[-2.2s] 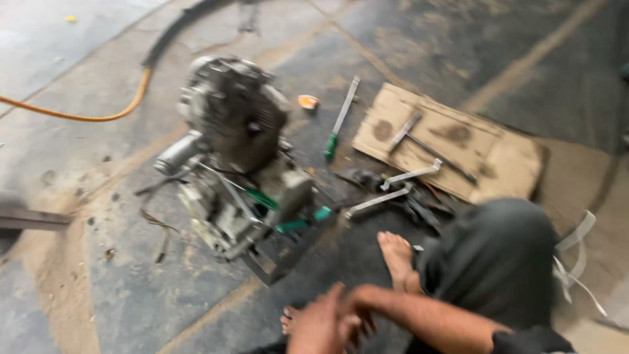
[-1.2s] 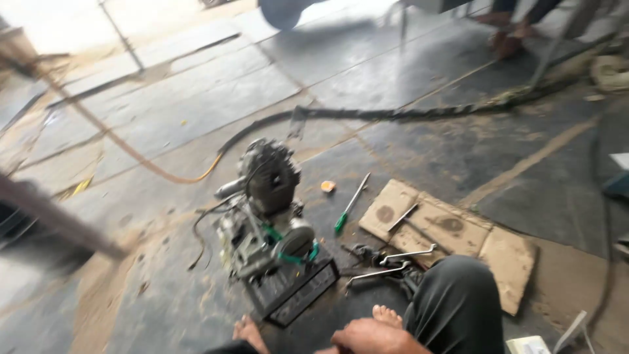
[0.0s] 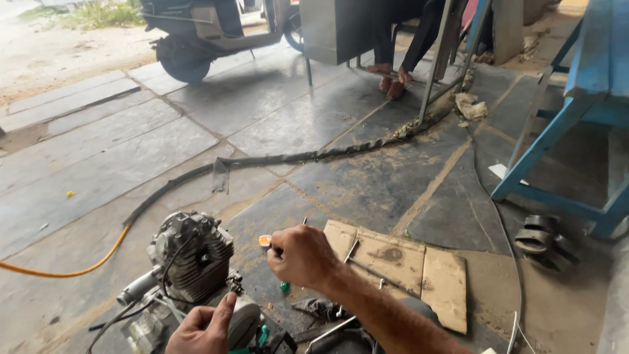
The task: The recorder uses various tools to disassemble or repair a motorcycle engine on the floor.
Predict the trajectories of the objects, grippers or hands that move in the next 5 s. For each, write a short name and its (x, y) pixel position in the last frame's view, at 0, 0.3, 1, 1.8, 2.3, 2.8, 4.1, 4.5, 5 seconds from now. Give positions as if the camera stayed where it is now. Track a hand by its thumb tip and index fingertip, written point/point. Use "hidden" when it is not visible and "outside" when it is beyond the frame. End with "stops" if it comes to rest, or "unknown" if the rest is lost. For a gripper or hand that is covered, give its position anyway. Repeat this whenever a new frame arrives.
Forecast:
left hand: (230, 294)/(224, 319) (223, 296)/(218, 321) (77, 334)/(122, 314) unknown
right hand: (276, 248)/(282, 255) (269, 246)/(277, 237) (411, 188)/(302, 167) (282, 262)/(287, 247) (288, 233)/(297, 216) (287, 244)/(295, 224) (284, 290)/(281, 270) (292, 294)/(289, 270) outside/(244, 328)

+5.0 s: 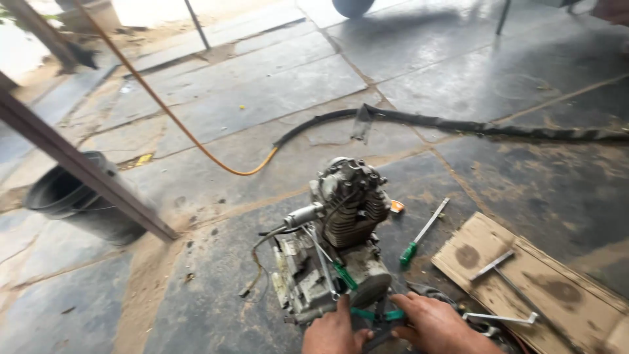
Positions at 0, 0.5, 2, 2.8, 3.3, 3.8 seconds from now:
teal-handled pliers: (378, 315) (375, 317) (367, 293) (326, 324) hidden hidden
left hand: (364, 333)/(336, 300) (364, 332)/(352, 306) (385, 295)/(373, 263) (335, 304)/(342, 299) unknown
right hand: (398, 335)/(391, 298) (390, 327)/(384, 309) (571, 215)/(546, 215) (528, 230)/(519, 228) (399, 313)/(387, 288) (423, 328)/(404, 313)

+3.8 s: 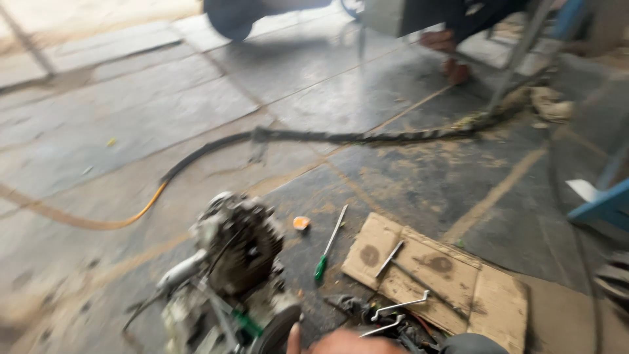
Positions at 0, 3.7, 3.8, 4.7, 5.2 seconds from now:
teal-handled pliers: hidden (355, 260) (359, 248) (424, 337) hidden
right hand: (324, 352)/(307, 341) (373, 282)/(364, 259) (375, 272)/(370, 255) outside/(432, 350) outside

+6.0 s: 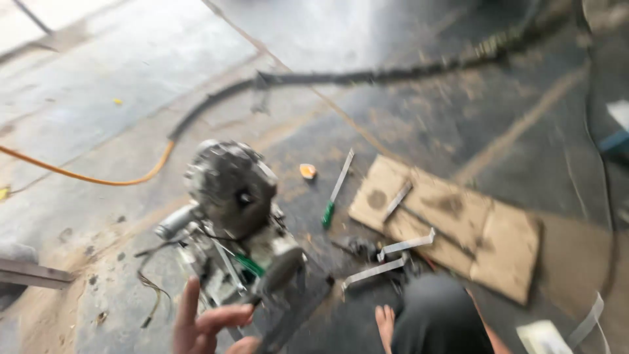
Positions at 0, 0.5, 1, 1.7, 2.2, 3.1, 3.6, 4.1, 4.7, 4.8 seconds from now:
shorter green-handled screwdriver: (243, 261) (243, 261) (243, 261) (243, 261) (243, 261) (243, 261) (240, 255) (261, 284) (289, 334) (294, 340)
long silver ring spanner: (229, 265) (229, 265) (229, 265) (229, 265) (229, 265) (229, 265) (228, 246) (262, 276) (299, 293) (311, 265)
left hand: (259, 324)/(217, 283) (261, 332)/(239, 339) (176, 315)/(100, 276) outside/(253, 310) outside outside outside (242, 309)/(248, 295) (280, 309)/(287, 303) (294, 314)/(300, 308)

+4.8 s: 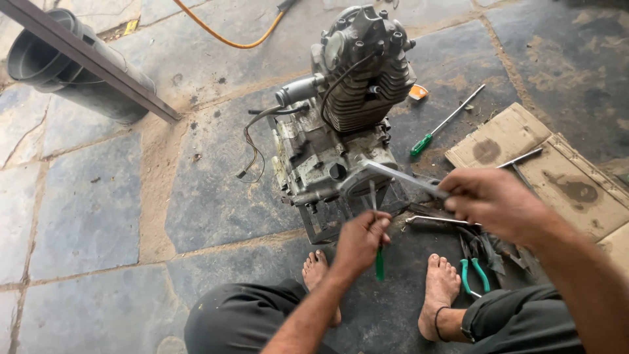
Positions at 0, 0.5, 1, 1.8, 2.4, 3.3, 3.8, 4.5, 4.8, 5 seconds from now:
shorter green-handled screwdriver: (377, 241) (393, 271) (382, 260) stops
long silver ring spanner: (418, 184) (446, 132) (484, 132) (447, 159) (412, 110) (419, 102) (408, 123) (373, 107) (374, 103) (366, 95)
left hand: (385, 220)/(391, 217) (394, 263)/(392, 255) (412, 228)/(408, 207) (370, 141)/(377, 144) (368, 167)/(379, 158) (377, 185)/(386, 169) (357, 157)/(359, 149) (321, 104)/(317, 60) (317, 102)/(328, 62) (321, 106)/(329, 64)
right hand: (444, 211)/(442, 210) (466, 169)/(458, 166) (419, 151)/(421, 143) (418, 155)/(409, 139) (421, 111)/(410, 105) (417, 133)/(408, 115) (415, 116)/(405, 116) (372, 105)/(370, 85) (367, 100)/(363, 90) (369, 108)/(361, 83)

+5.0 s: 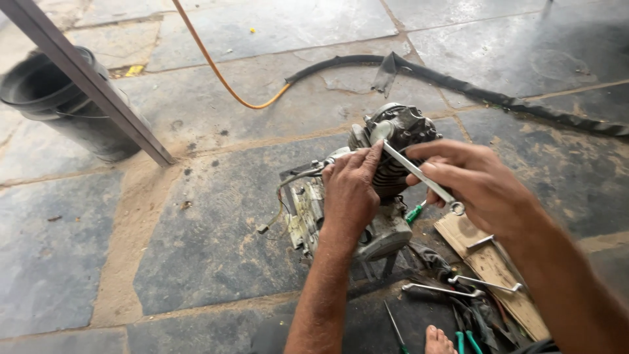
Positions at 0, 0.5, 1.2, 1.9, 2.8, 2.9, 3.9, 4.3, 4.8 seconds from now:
long silver ring spanner: (421, 176) (427, 175) (431, 182) (440, 166) (433, 161) (428, 150) (422, 106) (428, 129) (424, 128)
left hand: (363, 177)/(379, 144) (362, 184)/(383, 145) (369, 192)/(383, 143) (371, 193)/(382, 143) (354, 121)/(355, 112) (354, 120)/(356, 117) (375, 125)/(376, 124) stops
right hand: (423, 187)/(410, 165) (454, 184)/(452, 170) (485, 187)/(453, 195) (465, 155)/(437, 170) (449, 156)/(439, 153) (447, 151)/(436, 151) (431, 64)/(421, 77) (431, 99)/(416, 96) (437, 100)/(423, 89)

